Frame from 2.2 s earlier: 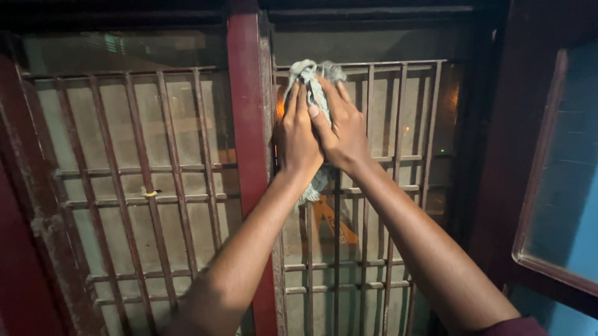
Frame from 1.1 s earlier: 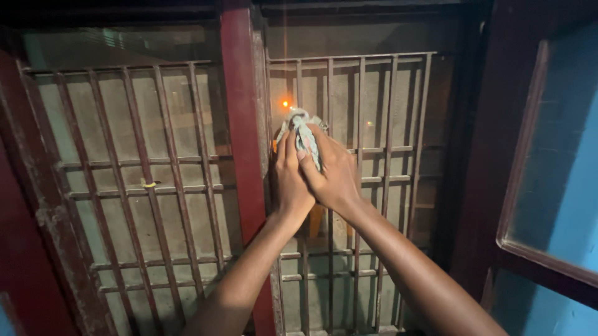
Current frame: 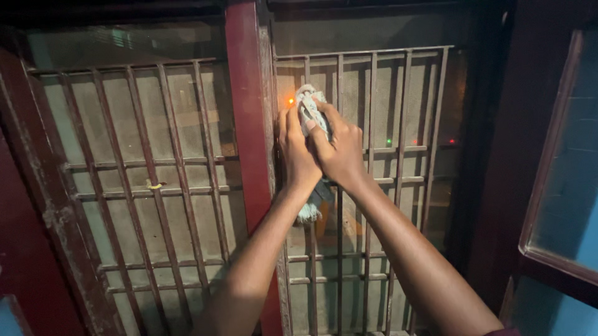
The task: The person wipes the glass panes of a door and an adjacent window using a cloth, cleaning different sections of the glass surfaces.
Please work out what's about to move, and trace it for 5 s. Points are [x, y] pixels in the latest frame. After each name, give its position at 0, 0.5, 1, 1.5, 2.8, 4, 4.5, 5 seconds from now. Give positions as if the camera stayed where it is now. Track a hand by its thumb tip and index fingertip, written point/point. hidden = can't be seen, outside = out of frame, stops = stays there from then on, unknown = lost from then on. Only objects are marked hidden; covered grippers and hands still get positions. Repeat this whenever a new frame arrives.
pale green cleaning cloth: [311, 126] [314, 140] [313, 144] [304, 7] outside [294, 42] [295, 47] [318, 37]
left hand: [322, 128]/[300, 103] [322, 146]/[308, 130] [322, 159]/[314, 151] [334, 21]/outside [325, 2]/outside [287, 6]/outside [302, 21]/outside outside
right hand: [312, 122]/[316, 102] [311, 147]/[316, 127] [313, 155]/[320, 132] [310, 24]/outside [337, 3]/outside outside [310, 18]/outside outside

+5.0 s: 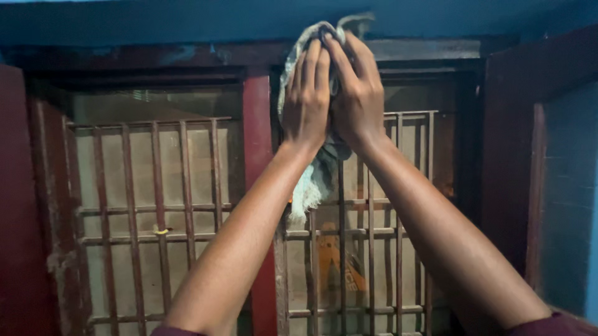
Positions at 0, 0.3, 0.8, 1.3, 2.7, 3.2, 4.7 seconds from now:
pale green cleaning cloth: [318, 112] [315, 107] [328, 85] [368, 83] [306, 140] [303, 163] [304, 204]
left hand: [321, 81]/[321, 49] [332, 83]/[319, 51] [358, 68]/[360, 46] [425, 72]/[438, 41] [321, 130]/[316, 97] [311, 174]/[303, 145] [302, 227]/[296, 197]
right hand: [336, 79]/[332, 45] [313, 78]/[333, 42] [346, 69]/[369, 38] [421, 56]/[468, 25] [292, 119]/[295, 90] [287, 165]/[283, 131] [278, 200]/[276, 169]

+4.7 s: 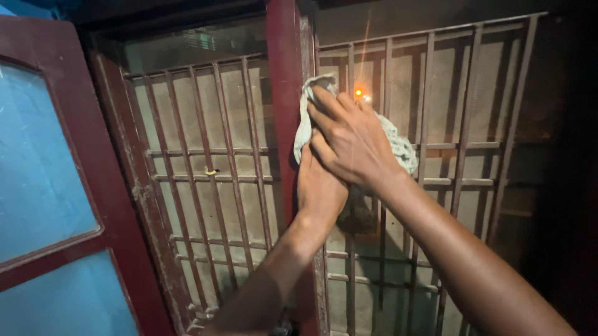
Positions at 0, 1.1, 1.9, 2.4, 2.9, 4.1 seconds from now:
pale green cleaning cloth: [346, 140] [343, 99] [347, 144] [359, 151] [367, 118] [392, 134]
left hand: [346, 164]/[340, 133] [355, 90]/[341, 48] [360, 138]/[347, 120] [362, 141]/[352, 132] [385, 123]/[373, 92] [394, 122]/[383, 82]
right hand: [315, 135]/[314, 103] [355, 76]/[351, 37] [360, 132]/[358, 119] [355, 142]/[364, 135] [388, 111]/[389, 106] [412, 103]/[407, 80]

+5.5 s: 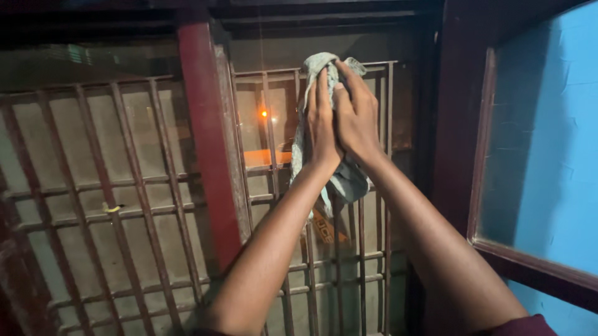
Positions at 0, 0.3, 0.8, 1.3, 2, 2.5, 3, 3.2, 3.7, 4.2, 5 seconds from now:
pale green cleaning cloth: [329, 135] [335, 132] [333, 132] [335, 135] [333, 162] [325, 173] [315, 179] [320, 176] [347, 146] [345, 152] [340, 179]
left hand: [342, 98]/[321, 68] [345, 87]/[330, 65] [331, 75]/[336, 76] [329, 77]/[340, 73] [344, 120]/[336, 105] [346, 151]/[334, 123] [344, 166]/[340, 144] [352, 164]/[351, 142] [363, 77]/[363, 67] [370, 91]/[362, 86] [376, 140]/[369, 126]
right hand: [340, 88]/[340, 63] [337, 68]/[342, 60] [334, 66]/[340, 63] [334, 71]/[341, 67] [335, 103]/[346, 97] [340, 125]/[346, 118] [345, 153]/[347, 140] [355, 153]/[358, 137] [367, 67]/[370, 65] [370, 79]/[371, 77] [374, 120]/[377, 118]

